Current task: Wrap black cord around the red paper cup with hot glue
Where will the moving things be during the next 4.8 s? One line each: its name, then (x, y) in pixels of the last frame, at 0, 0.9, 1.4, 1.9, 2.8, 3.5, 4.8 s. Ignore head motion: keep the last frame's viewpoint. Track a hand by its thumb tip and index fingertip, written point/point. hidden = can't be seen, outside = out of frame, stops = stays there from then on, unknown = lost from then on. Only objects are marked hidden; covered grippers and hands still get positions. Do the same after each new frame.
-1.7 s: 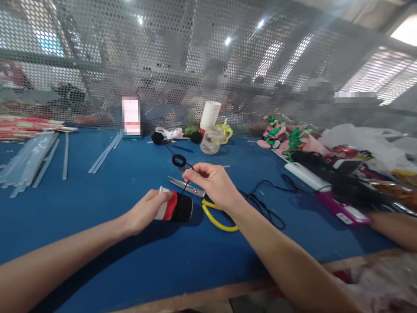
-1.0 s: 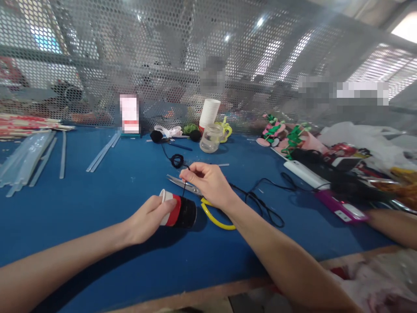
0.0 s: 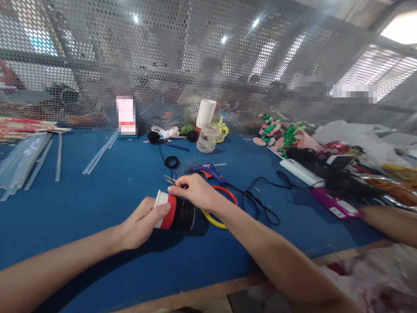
red and white paper cup: (175, 213) (170, 205) (167, 201) (169, 204) (167, 201) stops
left hand: (169, 204)/(156, 222) (168, 194)/(161, 212) (163, 188)/(159, 205) (168, 192)/(159, 209) (165, 189)/(159, 206) (166, 191)/(158, 207) (166, 192)/(155, 209)
right hand: (169, 189)/(177, 197) (175, 189)/(179, 193) (178, 186)/(183, 192) (174, 192)/(177, 194) (178, 193)/(181, 195) (175, 192)/(177, 193) (178, 196)/(180, 200)

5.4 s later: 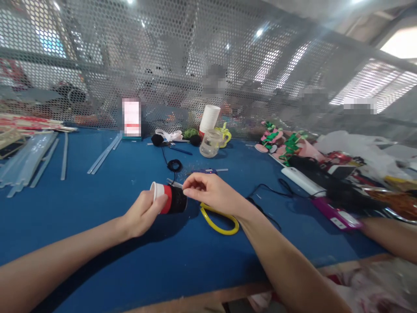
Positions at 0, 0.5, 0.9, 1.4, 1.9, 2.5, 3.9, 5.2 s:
red and white paper cup: (169, 198) (166, 200) (166, 194) (157, 183) (160, 187) (175, 200) (166, 207) (168, 203)
left hand: (167, 195)/(160, 211) (172, 203)/(168, 216) (165, 191)/(158, 205) (151, 173)/(153, 184) (151, 171)/(153, 176) (174, 197)/(174, 211) (170, 192)/(167, 207) (167, 193)/(155, 209)
right hand: (186, 191)/(183, 193) (184, 200)/(184, 205) (191, 210)/(191, 212) (214, 183)/(211, 185) (172, 201)/(172, 196) (182, 180)/(172, 192) (175, 186)/(159, 185) (216, 179)/(219, 181)

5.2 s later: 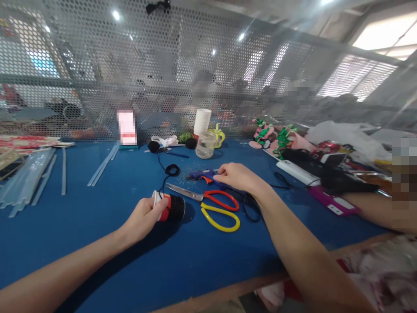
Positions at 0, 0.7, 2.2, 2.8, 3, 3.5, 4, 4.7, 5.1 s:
red and white paper cup: (169, 208) (167, 204) (165, 202) (163, 201) (163, 201) (164, 201) (166, 203) stops
blue hot glue gun: (208, 176) (197, 176) (200, 191) (198, 196) (199, 198) (198, 199) (199, 192) stops
left hand: (167, 198)/(157, 214) (166, 200)/(158, 218) (163, 194)/(155, 211) (162, 191)/(157, 210) (162, 191)/(159, 209) (162, 191)/(159, 209) (164, 196)/(155, 213) (166, 203)/(157, 220) (167, 204)/(158, 221)
right hand: (214, 180)/(217, 182) (200, 186)/(200, 183) (197, 204)/(211, 214) (197, 207)/(199, 212) (197, 208)/(198, 212) (198, 209)/(197, 211) (197, 203)/(200, 207) (198, 200)/(203, 208) (198, 201)/(199, 205)

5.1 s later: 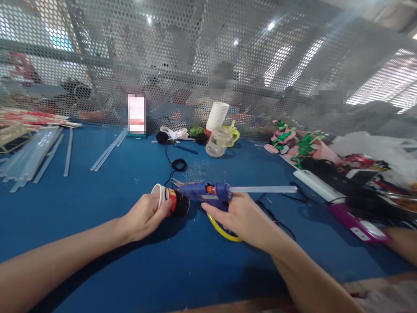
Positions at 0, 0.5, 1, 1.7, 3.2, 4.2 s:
blue hot glue gun: (208, 192) (210, 194) (213, 198) (209, 204) (213, 174) (225, 174)
left hand: (170, 201)/(159, 218) (169, 198)/(157, 214) (169, 193)/(157, 210) (168, 188)/(161, 206) (167, 197)/(155, 213) (170, 210)/(166, 224)
right hand: (206, 203)/(207, 207) (208, 205)/(211, 213) (210, 208)/(214, 216) (209, 213)/(205, 216) (209, 183)/(211, 185) (161, 180)/(163, 189)

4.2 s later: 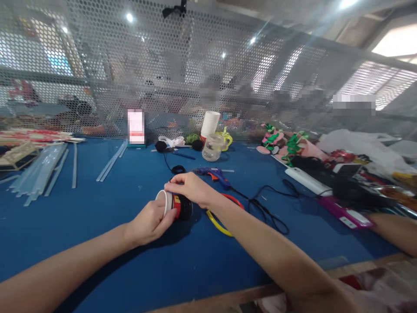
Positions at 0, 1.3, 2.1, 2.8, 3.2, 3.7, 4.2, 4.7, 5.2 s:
red and white paper cup: (175, 206) (179, 210) (183, 216) (182, 216) (173, 198) (171, 202) (177, 212) (177, 211) (168, 198)
left hand: (174, 210)/(171, 223) (173, 198)/(165, 220) (175, 213)/(162, 231) (173, 217)/(164, 234) (166, 192)/(166, 210) (169, 185)/(175, 198) (180, 204)/(171, 219) (177, 195)/(173, 212) (161, 182)/(161, 193)
right hand: (164, 184)/(167, 192) (186, 170)/(188, 179) (176, 183)/(180, 192) (173, 192)/(178, 201) (182, 173)/(179, 191) (180, 214)/(177, 187) (186, 201)/(173, 195) (192, 187)/(189, 190) (178, 208)/(183, 218)

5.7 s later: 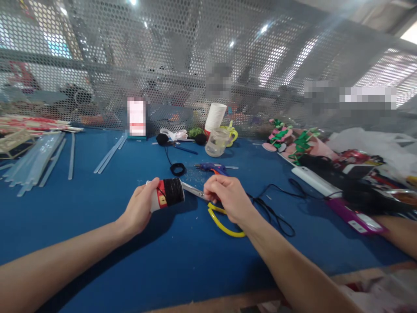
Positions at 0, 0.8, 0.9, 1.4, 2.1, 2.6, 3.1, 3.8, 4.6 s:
blue hot glue gun: (218, 170) (218, 169) (218, 160) (205, 183) (201, 199) (199, 204) (197, 207) (198, 206) (203, 197)
left hand: (161, 177)/(162, 192) (168, 189)/(169, 209) (169, 190)/(166, 209) (164, 183)/(154, 202) (163, 181)/(155, 200) (162, 180)/(160, 199) (162, 179)/(160, 198) (162, 180)/(160, 200) (165, 185)/(159, 205)
right hand: (204, 191)/(205, 199) (222, 176)/(221, 169) (223, 171)/(222, 164) (200, 195)/(202, 203) (196, 207)/(202, 217) (194, 211)/(195, 213) (194, 213)/(192, 213) (195, 213)/(194, 215) (196, 206)/(198, 209)

